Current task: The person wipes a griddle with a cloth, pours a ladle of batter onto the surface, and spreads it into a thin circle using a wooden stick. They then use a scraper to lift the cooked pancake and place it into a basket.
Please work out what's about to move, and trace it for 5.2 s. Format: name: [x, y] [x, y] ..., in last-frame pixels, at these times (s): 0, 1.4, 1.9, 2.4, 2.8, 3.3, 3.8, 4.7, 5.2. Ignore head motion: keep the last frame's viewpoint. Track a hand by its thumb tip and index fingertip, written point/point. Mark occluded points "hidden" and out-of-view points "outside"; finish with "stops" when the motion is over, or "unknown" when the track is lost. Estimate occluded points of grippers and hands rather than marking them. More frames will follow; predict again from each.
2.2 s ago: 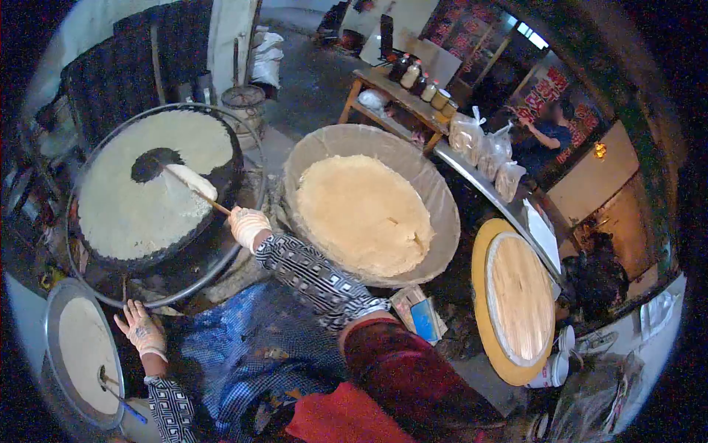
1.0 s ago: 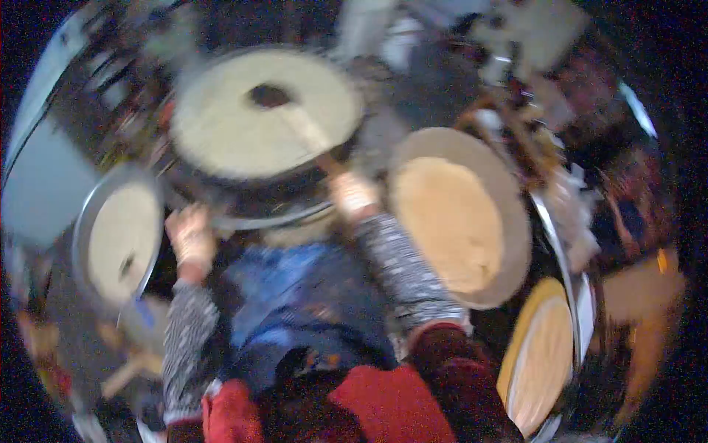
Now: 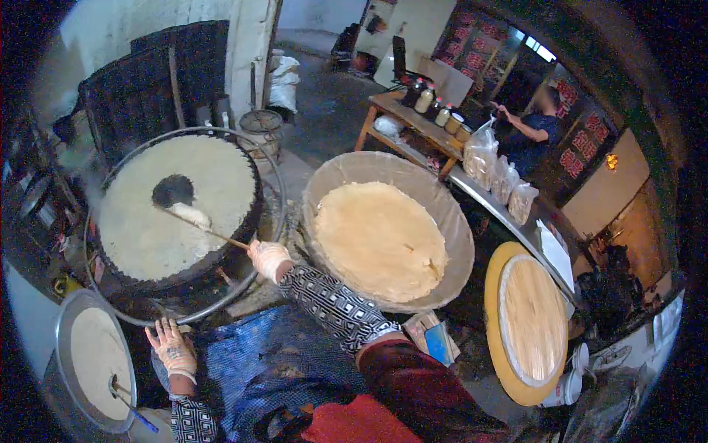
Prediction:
long flat wooden stick: [208, 230] [209, 224] [191, 240] [203, 218] [197, 222] [208, 209] [203, 201] [192, 218] [184, 247]
lump of pale dough: [191, 215] [180, 208] [177, 203] [178, 197] [174, 197] [181, 189] [178, 185] [161, 188] [149, 204]
left hand: [184, 338]/[168, 321] [182, 329]/[171, 313] [152, 332]/[141, 316] [187, 336]/[170, 318] [157, 331]/[145, 319] [186, 330]/[182, 316] [145, 328]/[141, 326] [229, 317]/[220, 306] [140, 371]/[122, 365]
right hand: [249, 253]/[257, 253] [262, 250]/[272, 248] [258, 249]/[263, 249] [248, 243]/[256, 243] [249, 239]/[257, 237] [254, 234]/[264, 234] [250, 217]/[264, 220] [220, 249]/[220, 240] [206, 274]/[204, 264]

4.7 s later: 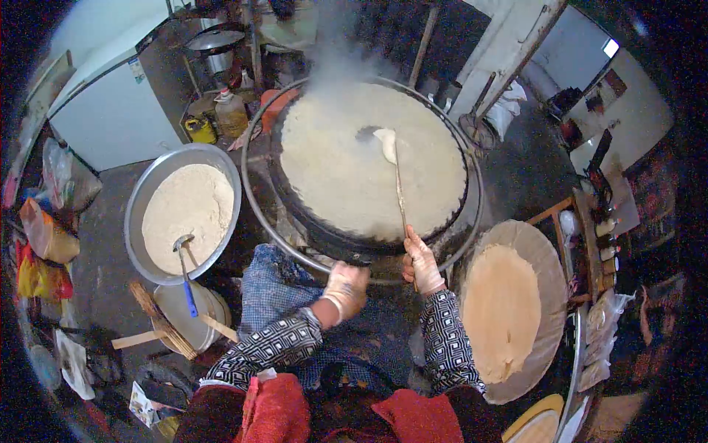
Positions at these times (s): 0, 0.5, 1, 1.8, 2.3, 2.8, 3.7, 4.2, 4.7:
long flat wooden stick: [399, 194] [377, 214] [376, 232] [386, 227] [359, 206] [348, 199] [406, 206] [354, 217] [334, 208]
metal ladle with blue handle: [185, 272] [185, 272] [183, 264] [334, 158] [342, 182] [214, 222] [192, 261] stops
large round rotating griddle with ring rail: [371, 166] [370, 166] [370, 166] [370, 166] [370, 166] [370, 166] [374, 170] [384, 172] [375, 171]
lump of pale dough: [388, 144] [370, 151] [382, 153] [384, 149] [342, 139] [222, 184] hidden hidden hidden
left hand: [361, 293]/[360, 278] [238, 273]/[223, 255] [194, 292]/[183, 275] [335, 206]/[321, 181] [362, 208]/[356, 199] [204, 250]/[210, 249] [267, 238]/[266, 223] [348, 309]/[354, 288] [312, 268]/[307, 255]
right hand: [407, 242]/[408, 229] [380, 254]/[380, 239] [367, 276]/[373, 261] [388, 264]/[384, 250] [369, 275]/[369, 259] [357, 257]/[359, 241] [403, 262]/[407, 245] [373, 287]/[371, 272] [349, 266]/[350, 249]

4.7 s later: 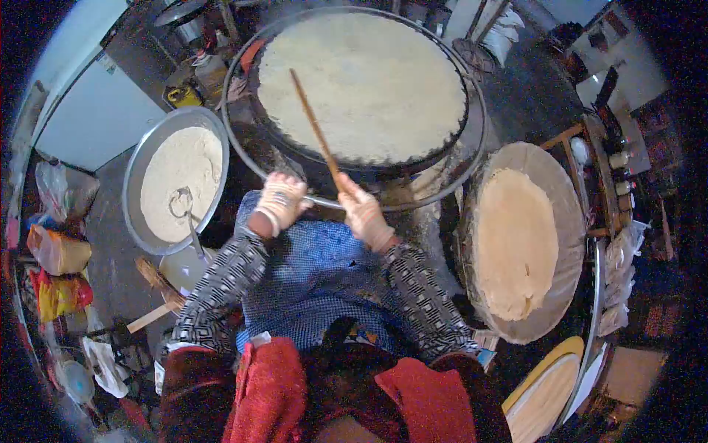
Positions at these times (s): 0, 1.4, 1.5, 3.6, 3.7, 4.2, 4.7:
long flat wooden stick: [319, 135] [348, 143] [396, 119] [226, 216] [217, 258] [202, 301] [296, 175]
large round rotating griddle with ring rail: [360, 92] [351, 91] [351, 91] [344, 94] [344, 94] [344, 94] [362, 87]
left hand: [306, 204]/[299, 191] [347, 223]/[340, 207] [321, 215]/[316, 199] [358, 334]/[370, 329] [366, 317]/[369, 308] [351, 313]/[354, 300] [244, 220]/[250, 204]
right hand: [343, 195]/[342, 176] [397, 208]/[386, 174] [427, 187]/[423, 155] [299, 289]/[290, 257] [286, 305]/[280, 279] [225, 308]/[224, 301] [431, 377]/[415, 333]

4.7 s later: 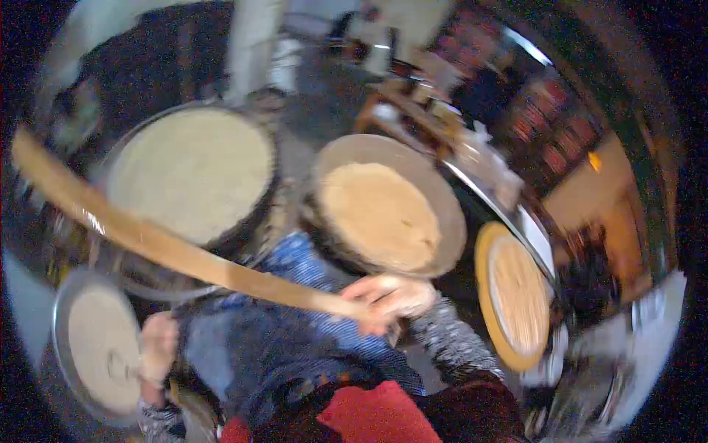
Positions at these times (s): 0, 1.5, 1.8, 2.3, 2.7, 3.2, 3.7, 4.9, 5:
long flat wooden stick: [183, 255] [303, 204] [243, 196] [161, 272] [285, 193] [183, 257] [182, 255] [232, 214] [214, 218]
left hand: [170, 329]/[166, 314] [294, 200]/[290, 169] [234, 193]/[225, 170] [146, 277]/[125, 247] [284, 192]/[275, 164] [169, 254]/[147, 228] [169, 305]/[166, 303] [223, 208]/[212, 180] [205, 212]/[192, 186]
right hand: [370, 315]/[336, 304] [347, 263]/[340, 252] [287, 239]/[278, 236] [232, 299]/[219, 281] [322, 247]/[318, 237] [239, 287]/[228, 274] [250, 297]/[239, 281] [277, 263]/[267, 258] [260, 265]/[251, 258]

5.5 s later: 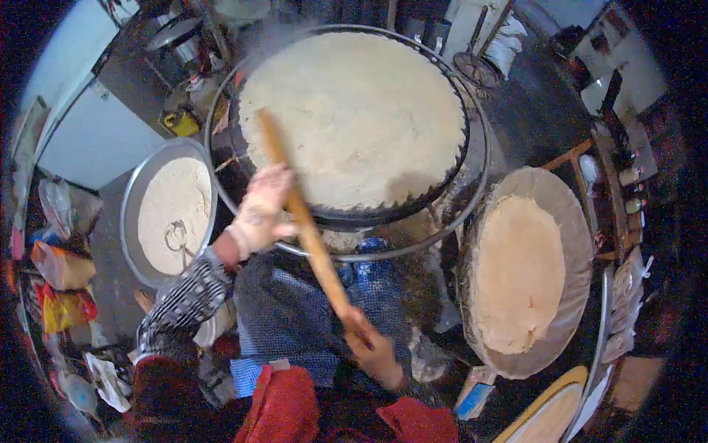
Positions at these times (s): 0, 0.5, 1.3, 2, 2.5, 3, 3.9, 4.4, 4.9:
long flat wooden stick: [308, 230] [354, 206] [315, 199] [413, 216] [268, 217] [335, 213] [320, 184] [266, 199] [269, 210]
left hand: [299, 228]/[293, 174] [350, 198]/[356, 158] [264, 241]/[260, 224] [406, 208]/[410, 170] [254, 196]/[241, 162] [274, 244]/[265, 227] [313, 168]/[308, 139] [251, 234]/[250, 217] [335, 292]/[335, 266]
right hand: [352, 335]/[359, 310] [358, 310]/[361, 288] [339, 293]/[345, 265] [414, 315]/[411, 295] [317, 295]/[316, 269] [365, 319]/[372, 292] [351, 262]/[345, 243] [315, 278]/[311, 257] [330, 304]/[325, 282]

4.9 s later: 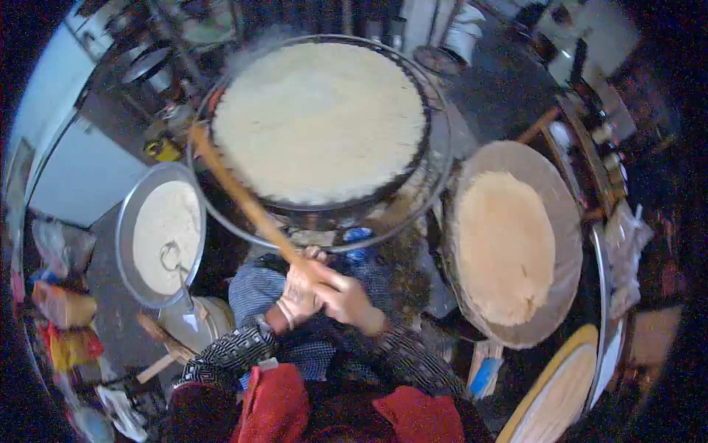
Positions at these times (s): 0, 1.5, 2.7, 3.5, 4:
long flat wooden stick: [252, 210] [271, 197] [344, 158] [404, 222] [276, 219]
left hand: [323, 280]/[319, 255] [243, 238]/[237, 223] [339, 156]/[337, 128] [395, 226]/[401, 186] [249, 227]/[236, 196]
right hand: [320, 291]/[312, 271] [318, 284]/[317, 261] [371, 236]/[365, 224] [404, 320]/[410, 301] [336, 301]/[335, 276]

